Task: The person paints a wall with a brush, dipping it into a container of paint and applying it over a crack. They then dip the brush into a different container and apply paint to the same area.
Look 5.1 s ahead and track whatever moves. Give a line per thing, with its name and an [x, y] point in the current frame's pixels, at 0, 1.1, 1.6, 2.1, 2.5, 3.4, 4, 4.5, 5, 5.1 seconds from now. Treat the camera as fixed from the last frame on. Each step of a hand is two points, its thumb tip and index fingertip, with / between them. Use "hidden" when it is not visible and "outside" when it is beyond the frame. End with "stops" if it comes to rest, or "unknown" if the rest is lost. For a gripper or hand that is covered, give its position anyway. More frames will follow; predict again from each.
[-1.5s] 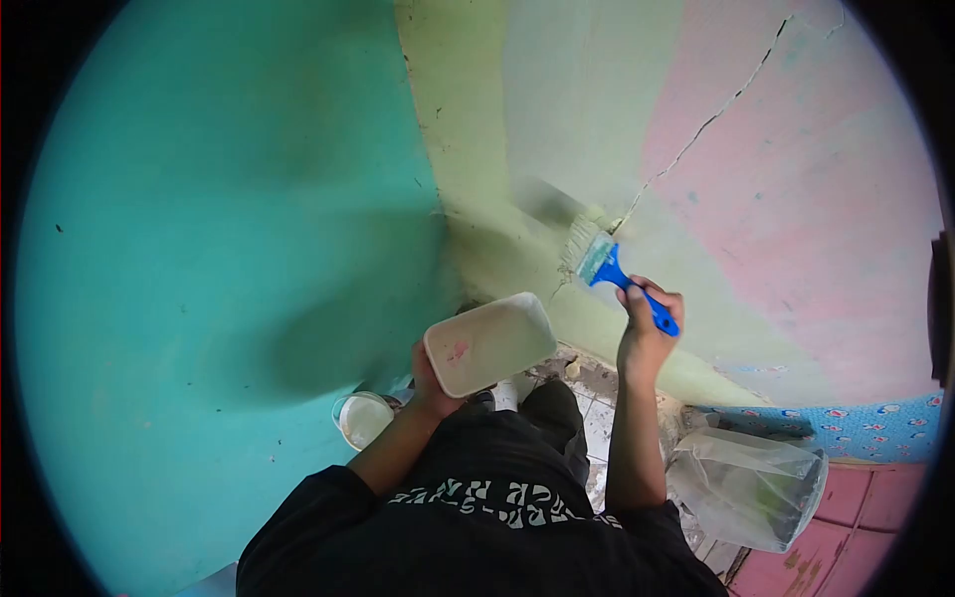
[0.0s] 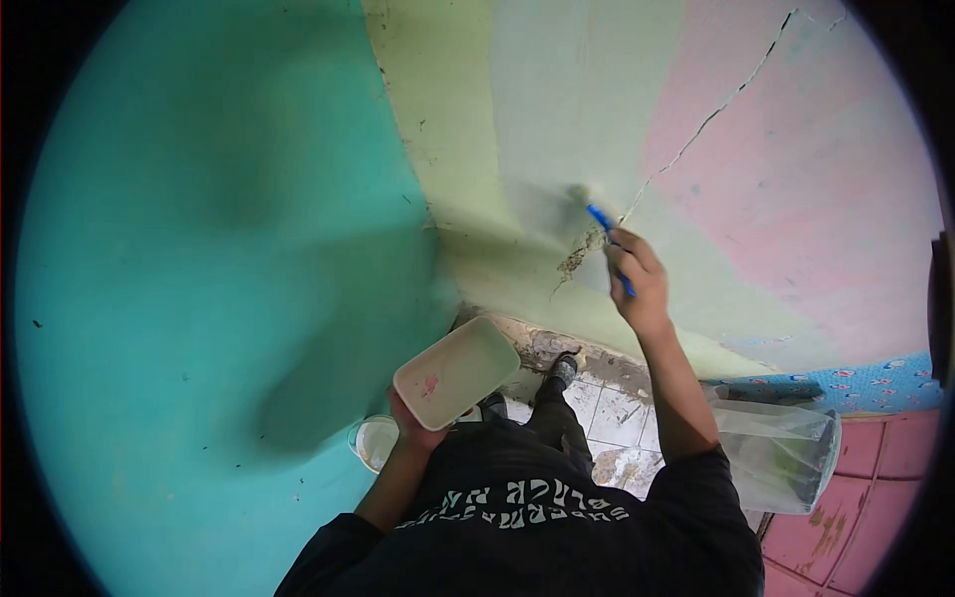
blue-handled paintbrush: [606, 227] [589, 252] [589, 249] [596, 229] [587, 238] [556, 249] [569, 238] [567, 247] [561, 255] [553, 262]
right hand: [611, 260]/[610, 251] [594, 282]/[596, 278] [592, 276]/[592, 268] [599, 254]/[600, 249] [597, 261]/[595, 255] [568, 270]/[557, 255] [572, 274]/[567, 266] [566, 280]/[564, 273] [559, 283]/[557, 275] [552, 286]/[550, 280]

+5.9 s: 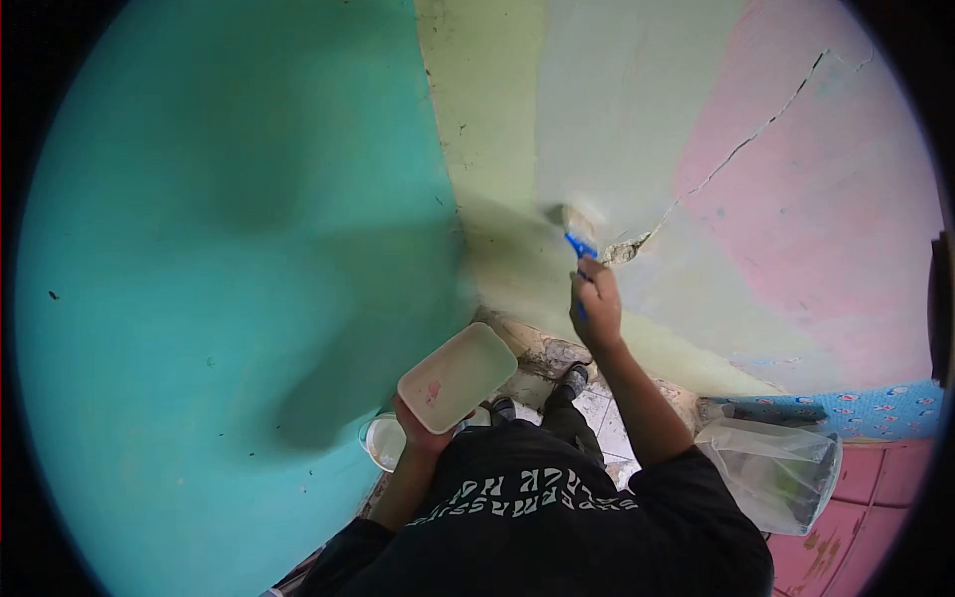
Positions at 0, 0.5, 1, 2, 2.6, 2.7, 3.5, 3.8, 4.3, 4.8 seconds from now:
blue-handled paintbrush: [580, 251] [601, 251] [599, 259] [581, 274] [572, 281] [578, 263] [629, 224] [570, 218] [550, 239] [544, 239]
left hand: [400, 383]/[439, 365] [421, 395]/[441, 361] [406, 380]/[441, 360] [398, 376]/[442, 356] [402, 376]/[443, 356] [401, 375]/[444, 356] [399, 376]/[441, 354] [396, 372]/[434, 353] [415, 392]/[426, 358] [398, 380]/[423, 359]
right hand: [575, 285]/[573, 277] [590, 279]/[594, 277] [594, 291]/[595, 286] [573, 302]/[574, 295] [569, 304]/[567, 299] [579, 284]/[578, 279] [631, 256]/[636, 257] [579, 235]/[577, 226] [556, 263]/[550, 251] [554, 267]/[545, 256]

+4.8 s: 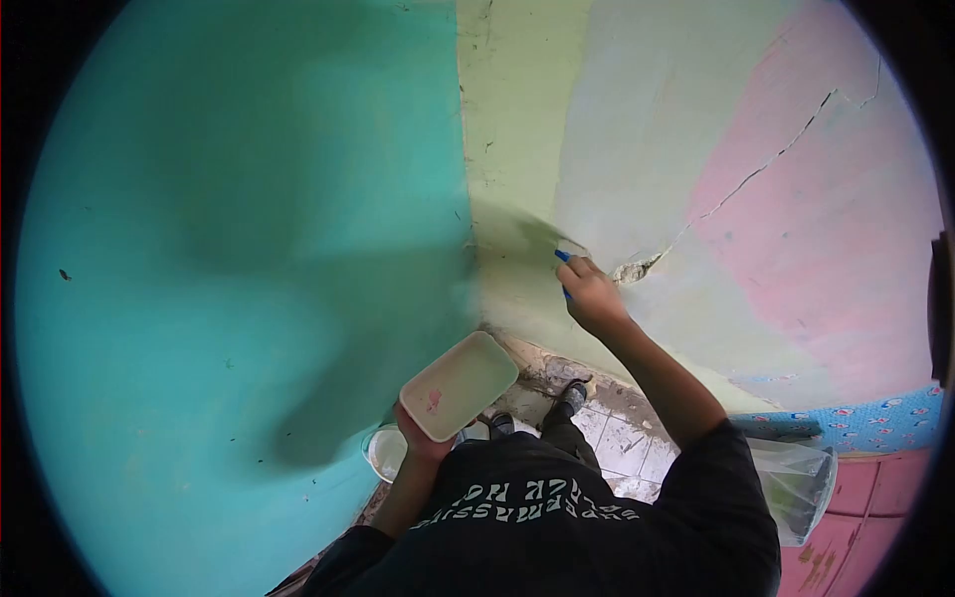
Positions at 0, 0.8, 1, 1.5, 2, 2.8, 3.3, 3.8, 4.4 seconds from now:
blue-handled paintbrush: [564, 258] [610, 198] [773, 85] [701, 159] [785, 99] [735, 142] hidden [643, 273] [853, 333]
rectangular plastic paint tub: [460, 387] [462, 376] [470, 377] [477, 375] [478, 377] [479, 398] [495, 410] [496, 405] [579, 427]
left hand: [415, 393]/[439, 373] [407, 385]/[437, 363] [409, 380]/[451, 362] [418, 394]/[454, 360] [415, 388]/[460, 358] [487, 449]/[463, 407] [505, 465]/[481, 416] [438, 410]/[479, 388] [527, 442]/[558, 412]
right hand: [572, 286]/[565, 275] [620, 219]/[617, 203] [778, 99]/[788, 81] [705, 175]/[714, 161] [759, 173]/[757, 145] [730, 205]/[707, 177] unknown

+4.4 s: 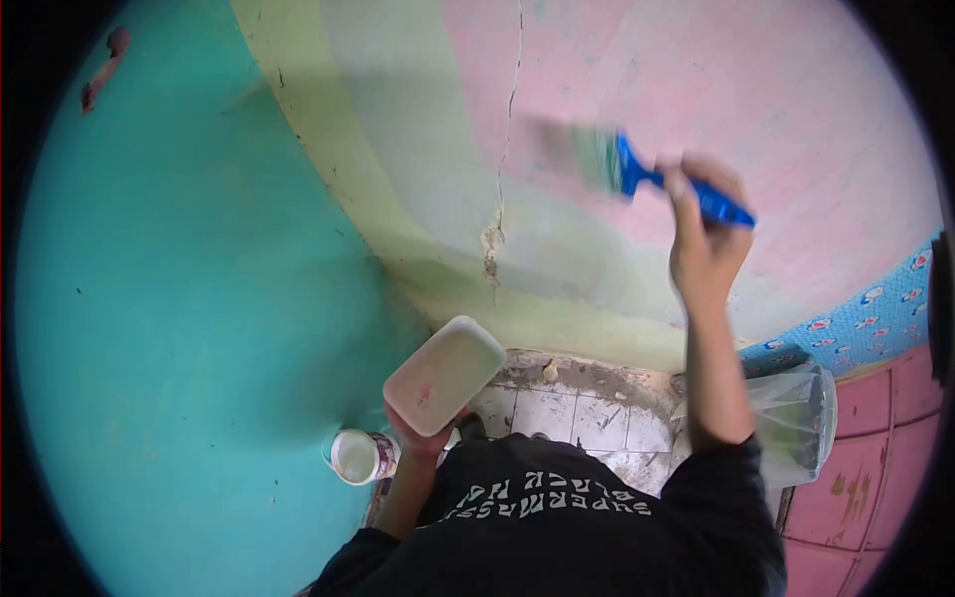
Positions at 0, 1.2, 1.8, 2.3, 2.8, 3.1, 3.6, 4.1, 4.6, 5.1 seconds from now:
blue-handled paintbrush: [639, 173] [643, 390] [630, 403] [624, 402] [633, 377] [641, 365] [595, 335] [524, 271] [437, 279] [429, 282]
rectangular plastic paint tub: [445, 376] [598, 375] [591, 378] [589, 373] [575, 379] [555, 386] [503, 381] [403, 387] [389, 405] [387, 413]
left hand: [391, 391]/[425, 366] [526, 374]/[573, 346] [529, 382]/[557, 349] [525, 381]/[563, 356] [518, 385]/[555, 358] [495, 392]/[536, 365] [452, 388]/[489, 363] [356, 402]/[385, 375] [340, 418]/[372, 394] [340, 429]/[366, 405]
right hand: [672, 177]/[680, 160] [656, 380]/[675, 380] [630, 397]/[651, 398] [624, 393]/[645, 395] [660, 370]/[665, 371] [681, 359]/[678, 359] [635, 340]/[634, 331] [561, 273]/[554, 268] [445, 293]/[439, 286] [437, 303]/[428, 296]

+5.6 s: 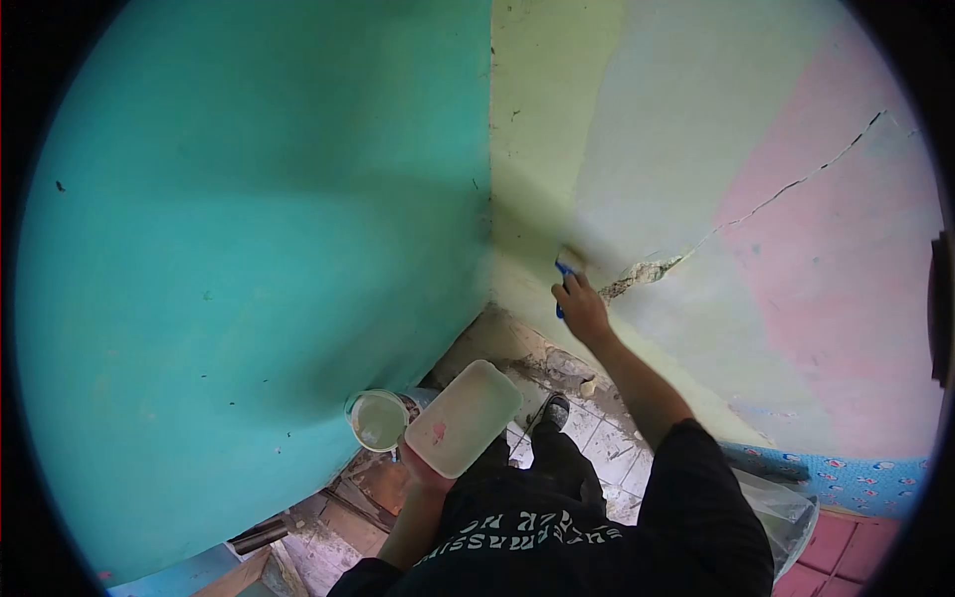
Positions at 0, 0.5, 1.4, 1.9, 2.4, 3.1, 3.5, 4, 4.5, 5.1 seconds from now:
blue-handled paintbrush: [566, 273] [566, 265] [563, 262] [555, 257] [563, 247] [588, 275] [584, 295] [563, 299] [580, 301] [603, 298]
left hand: [404, 423]/[444, 401] [402, 425]/[448, 404] [416, 420]/[455, 404] [412, 417]/[451, 402] [412, 414]/[449, 398] [401, 416]/[443, 401] [407, 417]/[450, 404] [413, 422]/[451, 409] [429, 416]/[468, 405] [424, 411]/[466, 400]
right hand: [565, 301]/[560, 291] [566, 290]/[560, 283] [558, 288]/[552, 277] [556, 279]/[545, 263] [568, 278]/[553, 262] [585, 301]/[579, 287] [575, 321]/[570, 309] [554, 322]/[551, 314] [573, 327]/[569, 317] [590, 327]/[585, 311]

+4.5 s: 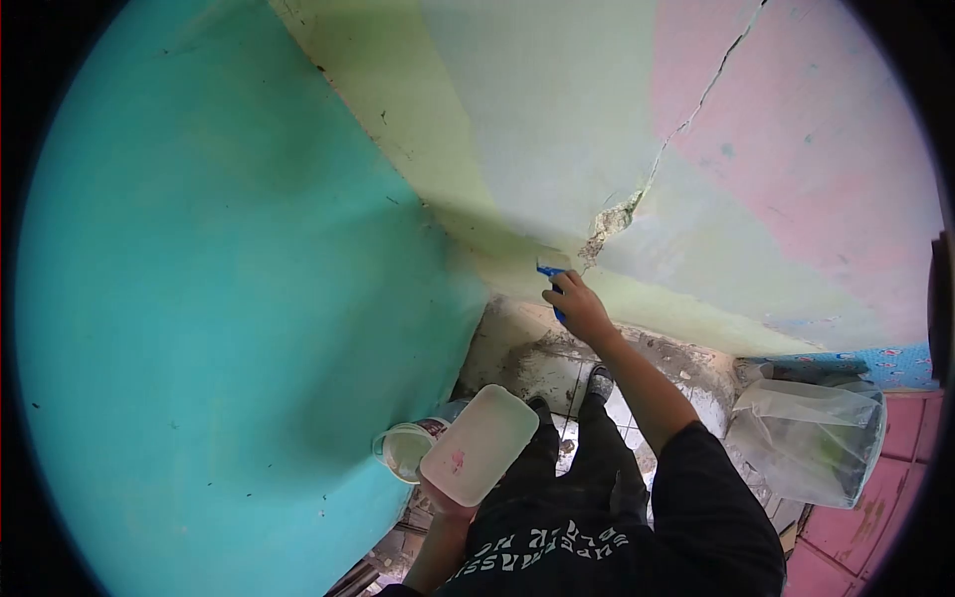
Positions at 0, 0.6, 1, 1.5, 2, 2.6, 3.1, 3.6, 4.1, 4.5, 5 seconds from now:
blue-handled paintbrush: [554, 276] [572, 268] [574, 277] [563, 279] [574, 264] [541, 265] [520, 264] [536, 258] hidden [578, 201] outside
rectangular plastic paint tub: [479, 445] [483, 440] [480, 445] [488, 445] [471, 442] [468, 454] [459, 459] [456, 448] [460, 431] [455, 435] [450, 430]
left hand: [424, 455]/[464, 430] [423, 448]/[464, 423] [443, 468]/[462, 430] [427, 454]/[466, 428] [408, 460]/[450, 427] [488, 480]/[458, 443] [474, 486]/[449, 447] [396, 467]/[439, 433] [399, 445]/[437, 418] [440, 461]/[439, 422] [407, 452]/[430, 414]
right hand: [556, 307]/[547, 298] [570, 305]/[557, 290] [567, 312]/[558, 298] [559, 315]/[550, 301] [569, 298]/[561, 281] [536, 300]/[526, 288] [517, 300]/[510, 290] [541, 297]/[530, 281] unknown

